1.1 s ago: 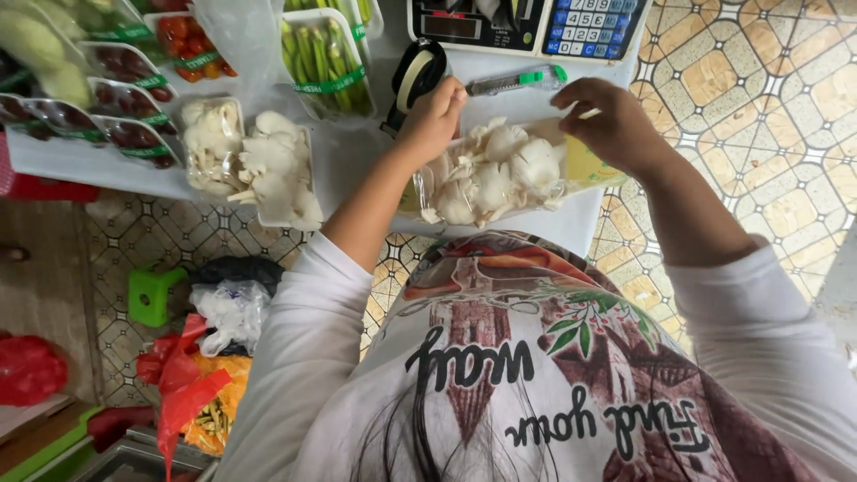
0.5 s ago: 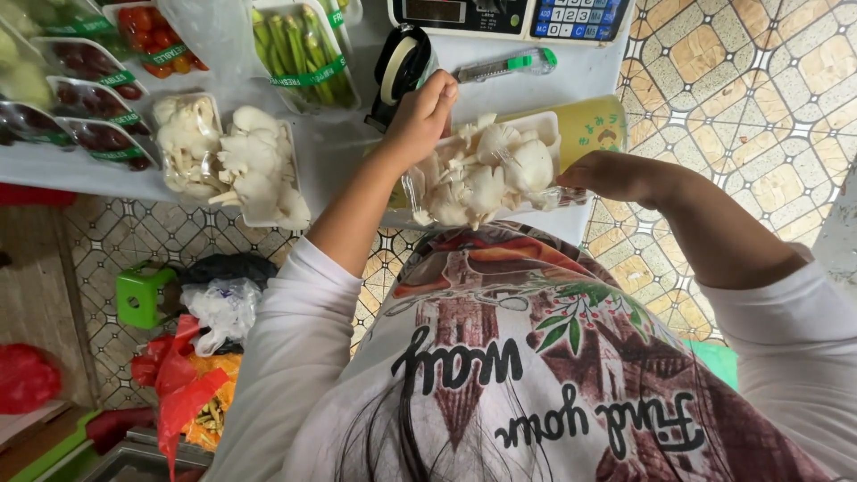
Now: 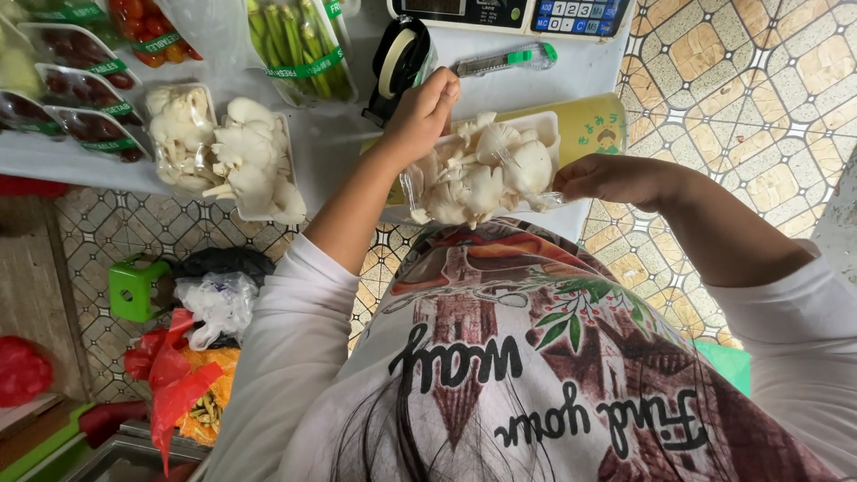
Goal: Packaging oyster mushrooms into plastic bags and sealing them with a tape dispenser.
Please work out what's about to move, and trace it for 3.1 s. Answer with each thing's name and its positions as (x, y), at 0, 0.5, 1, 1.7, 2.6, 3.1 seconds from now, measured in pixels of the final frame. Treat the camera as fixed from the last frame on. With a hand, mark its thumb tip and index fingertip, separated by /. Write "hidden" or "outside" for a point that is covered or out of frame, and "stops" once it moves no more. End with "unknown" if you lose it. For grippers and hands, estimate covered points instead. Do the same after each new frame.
clear plastic cling film: (495, 161) (499, 165) (513, 160) (496, 166) stops
left hand: (456, 88)/(451, 102) (459, 93)/(454, 106) (459, 94)/(457, 107) (463, 99)/(459, 111) (465, 97)/(461, 114) (470, 98)/(464, 113)
right hand: (562, 196)/(547, 201) (603, 205)/(607, 216) (657, 197)/(653, 193) (560, 204)/(562, 203) (568, 207)/(561, 214) (556, 224)/(580, 234)

